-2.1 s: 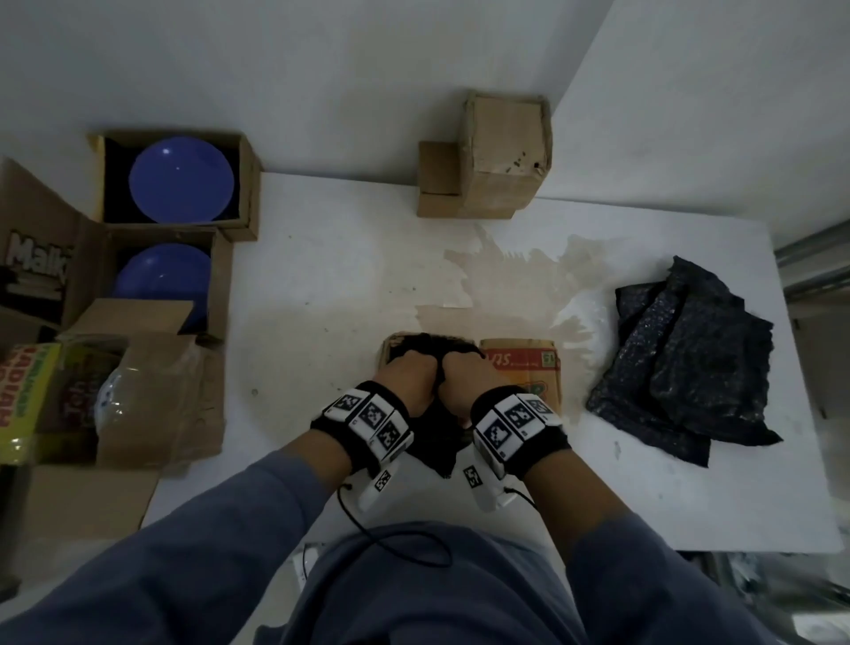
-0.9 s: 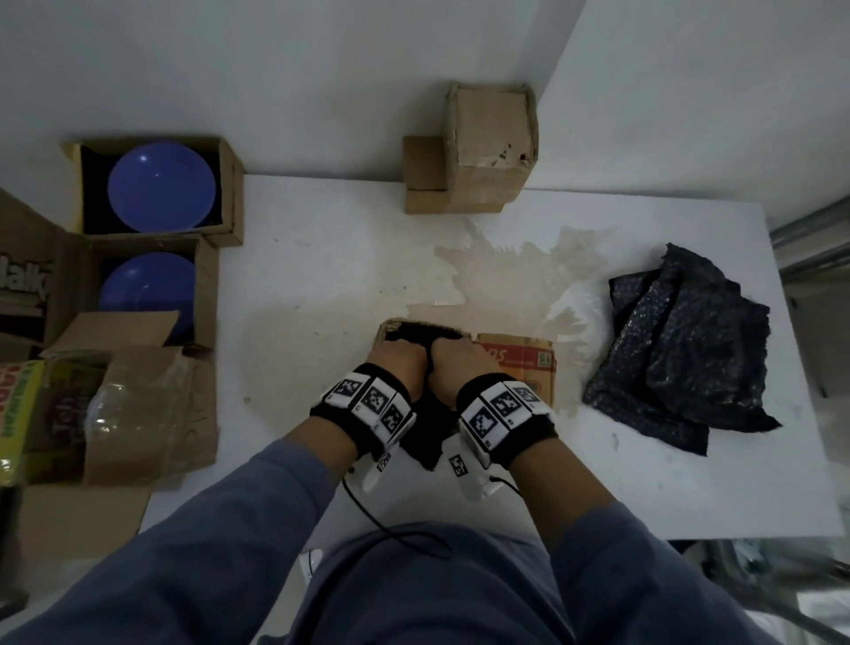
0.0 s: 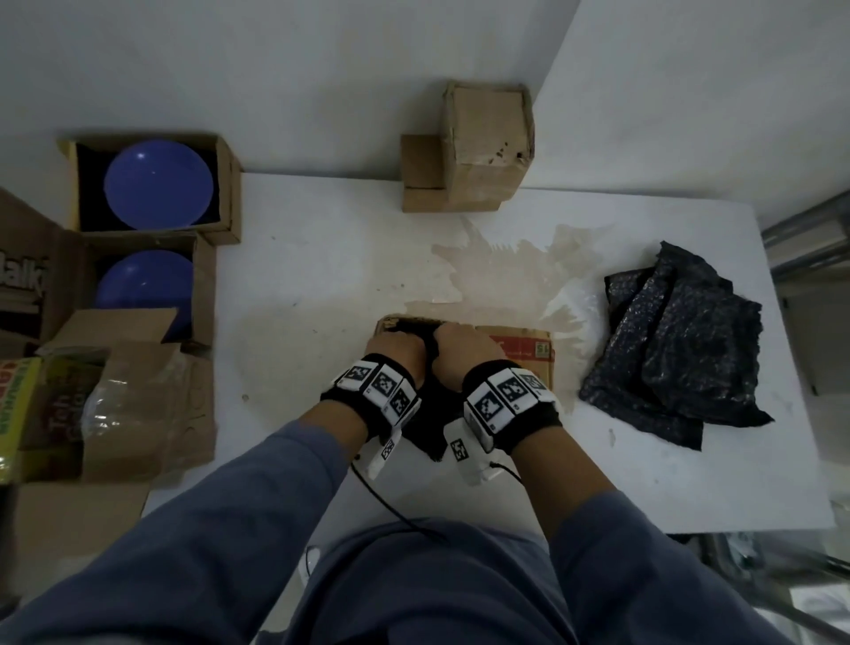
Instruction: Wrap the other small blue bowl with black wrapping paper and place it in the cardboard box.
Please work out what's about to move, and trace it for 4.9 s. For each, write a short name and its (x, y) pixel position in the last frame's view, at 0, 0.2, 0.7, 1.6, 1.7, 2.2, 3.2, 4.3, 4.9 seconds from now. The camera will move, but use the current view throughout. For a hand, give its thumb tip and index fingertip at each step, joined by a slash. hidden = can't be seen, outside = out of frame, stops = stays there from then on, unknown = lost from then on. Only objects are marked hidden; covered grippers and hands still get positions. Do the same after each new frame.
small cardboard box with orange printed flap: (446, 356) (447, 355) (445, 356) (446, 357) (445, 356) (440, 358) (427, 380) (426, 385) (422, 387)
black wrapping paper sheet: (429, 379) (428, 375) (424, 377) (422, 376) (423, 374) (420, 371) (413, 330) (445, 354) (442, 358)
left hand: (416, 357)/(408, 354) (417, 351)/(413, 341) (412, 353)/(411, 349) (408, 374)/(403, 365) (409, 382)/(403, 363) (395, 383)/(398, 351) (422, 384)/(437, 380) (431, 393)/(421, 359) (430, 381)/(424, 387)
right hand: (442, 354)/(443, 352) (435, 359)/(434, 360) (436, 352)/(433, 357) (425, 363)/(435, 364) (430, 357)/(436, 362) (435, 369)/(446, 348) (465, 361)/(463, 349) (459, 389)/(456, 365) (453, 387)/(452, 391)

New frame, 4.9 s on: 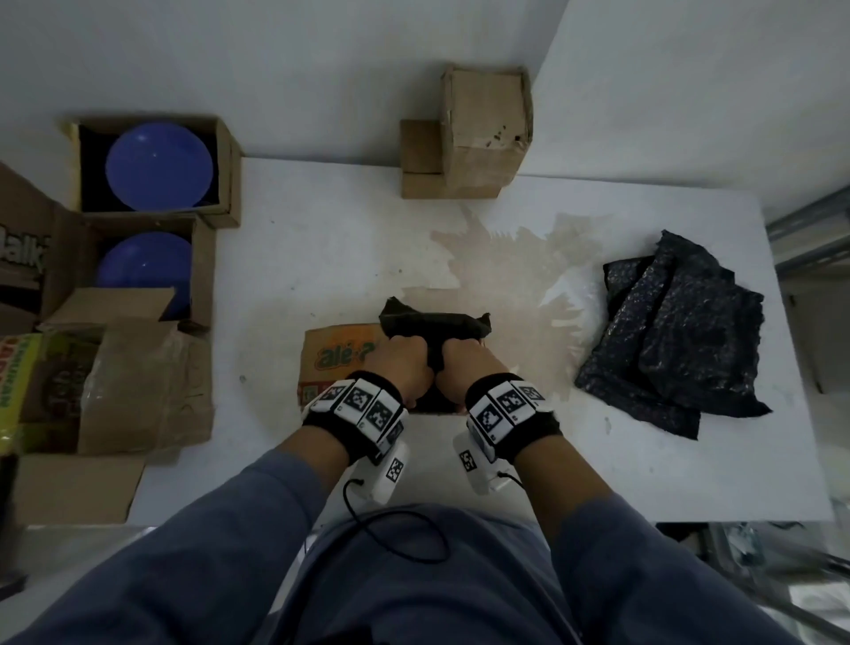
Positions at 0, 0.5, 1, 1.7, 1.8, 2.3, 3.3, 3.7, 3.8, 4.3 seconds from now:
small cardboard box with orange printed flap: (414, 368) (414, 365) (413, 362) (416, 354) (416, 354) (416, 353) (420, 346) stops
black wrapping paper sheet: (434, 340) (433, 344) (432, 337) (434, 329) (434, 329) (437, 316) (432, 325) (437, 332) (437, 334) (436, 341)
left hand: (422, 363)/(417, 369) (422, 356)/(413, 367) (424, 351)/(415, 360) (423, 345)/(416, 356) (423, 346)/(415, 357) (425, 339)/(419, 345) (419, 335)/(415, 342) (425, 326)/(421, 336) (418, 328)/(411, 328) (428, 332)/(423, 336)
right hand: (445, 369)/(444, 373) (446, 360)/(445, 366) (439, 361)/(440, 364) (443, 350)/(445, 352) (446, 344)/(447, 339) (448, 338)/(448, 338) (441, 343)/(441, 344) (442, 340)/(441, 341) (449, 339)/(445, 328) (439, 337)/(439, 345)

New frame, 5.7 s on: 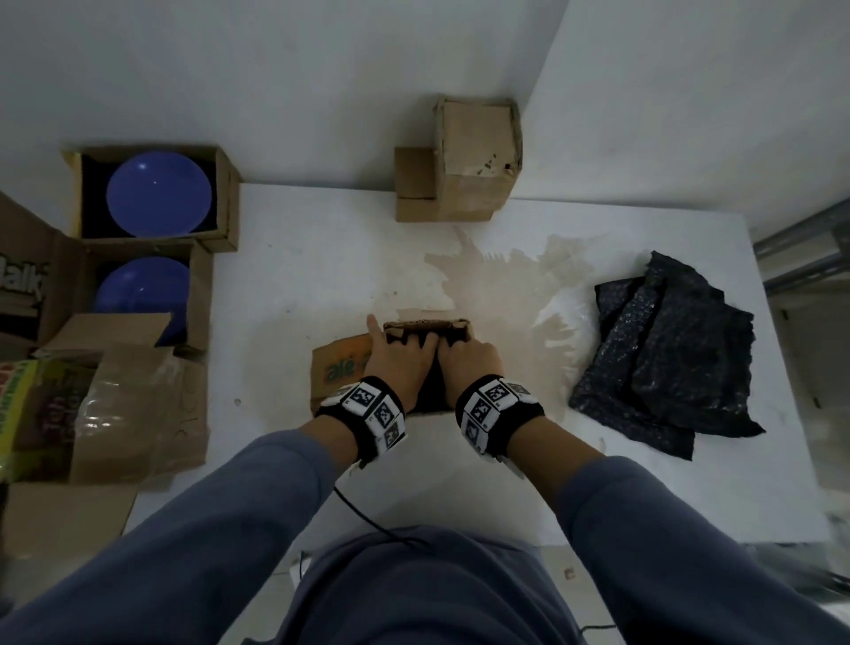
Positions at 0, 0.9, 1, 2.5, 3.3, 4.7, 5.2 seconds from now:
small cardboard box with orange printed flap: (418, 367) (421, 370) (424, 368) (425, 386) (424, 381) (426, 415) (419, 415)
black wrapping paper sheet: (432, 368) (432, 370) (429, 372) (436, 396) (422, 385) hidden hidden
left hand: (419, 385)/(428, 339) (427, 380)/(435, 338) (419, 371)/(441, 339) (435, 420)/(433, 369) (442, 412)/(443, 363) (432, 450)/(426, 436) (418, 458)/(393, 455)
right hand: (450, 366)/(447, 354) (443, 385)/(450, 358) (436, 388)/(447, 364) (448, 403)/(447, 381) (467, 339)/(481, 327) (456, 447)/(453, 438) (441, 454)/(427, 402)

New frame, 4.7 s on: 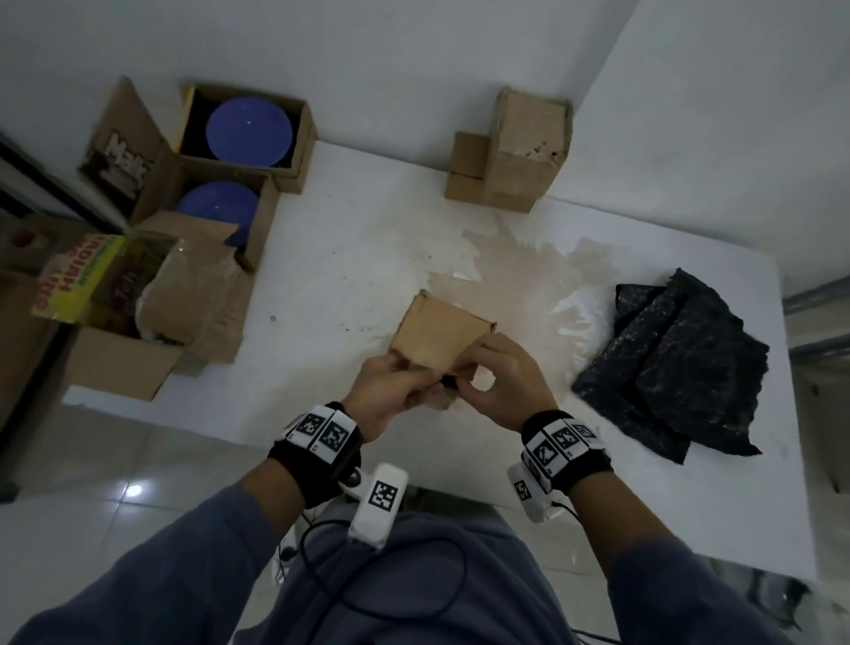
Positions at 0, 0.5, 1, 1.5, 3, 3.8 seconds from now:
left hand: (439, 373)/(436, 363) (424, 387)/(402, 383) (429, 385)/(408, 393) (415, 403)/(429, 387) unknown
right hand: (461, 378)/(460, 369) (445, 385)/(442, 339) stops

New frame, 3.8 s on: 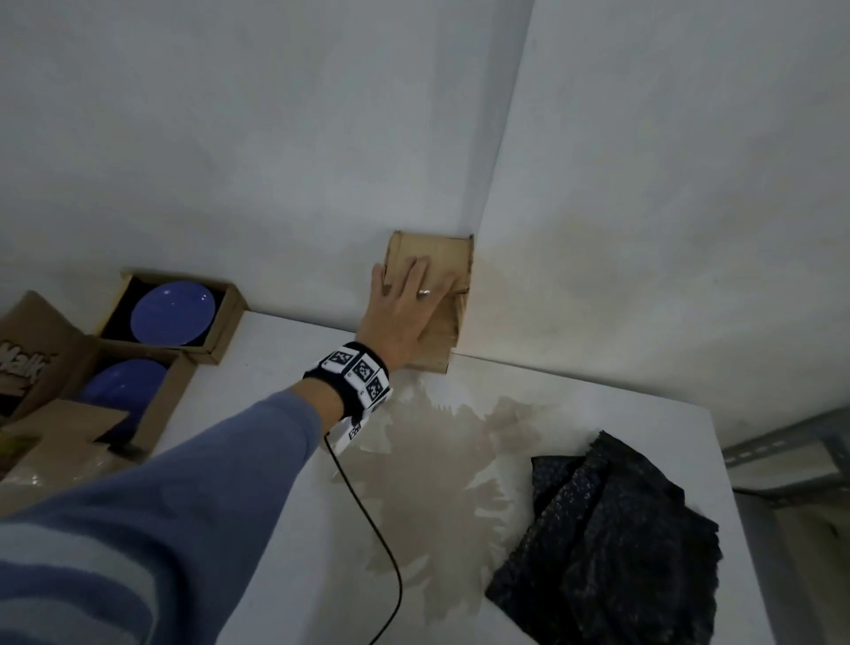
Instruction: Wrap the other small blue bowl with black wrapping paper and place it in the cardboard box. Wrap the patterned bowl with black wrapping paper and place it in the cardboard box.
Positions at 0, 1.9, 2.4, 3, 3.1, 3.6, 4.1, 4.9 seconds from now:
cardboard box with yellow printed flaps: (46, 465) hidden (278, 525) (309, 500) (315, 491) (330, 486) (362, 498) (350, 488)
blue and white patterned bowl: hidden hidden (272, 525) (304, 504) (311, 492) (322, 486) (370, 504) hidden
black wrapping paper sheet: (644, 559) (644, 559) (644, 559) (644, 559) (644, 559) (644, 559) (646, 569) (460, 517)

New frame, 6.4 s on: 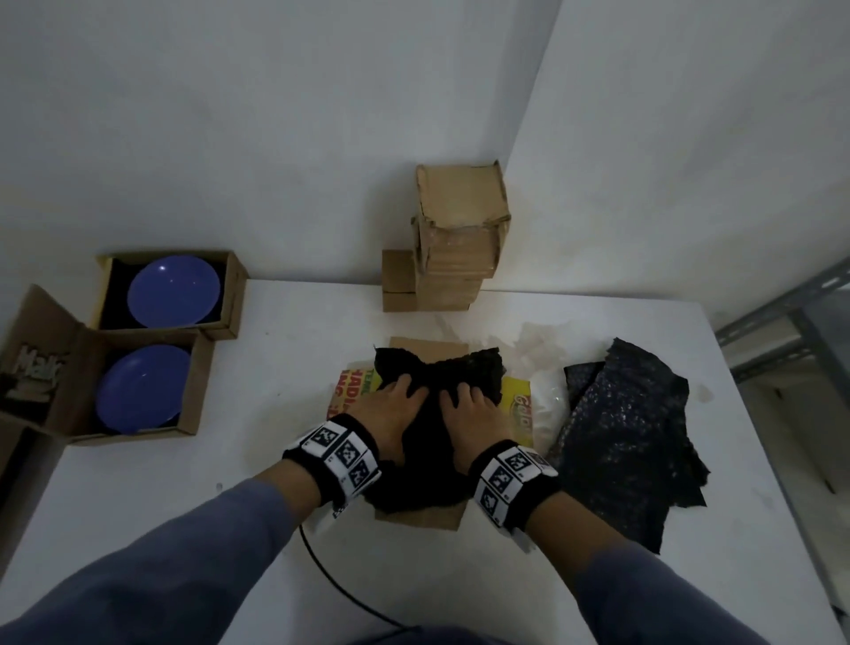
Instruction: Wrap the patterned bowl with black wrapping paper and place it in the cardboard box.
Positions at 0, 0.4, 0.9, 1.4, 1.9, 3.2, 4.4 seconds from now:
cardboard box with yellow printed flaps: (428, 436) (428, 436) (428, 436) (428, 436) (428, 436) (428, 436) (431, 419)
black wrapping paper sheet: (432, 426) (430, 416) (427, 416) (427, 418) (429, 422) (430, 421) (428, 404)
left hand: (400, 453)/(423, 390) (402, 441)/(420, 393) (403, 439)/(425, 393) (412, 436)/(428, 390) (419, 437)/(430, 391) (412, 447)/(427, 385) (442, 470)/(447, 456)
right hand: (454, 438)/(447, 389) (447, 427)/(445, 397) (444, 420)/(443, 401) (438, 429)/(437, 397) (442, 423)/(439, 389) (436, 419)/(437, 387) (460, 425)/(463, 418)

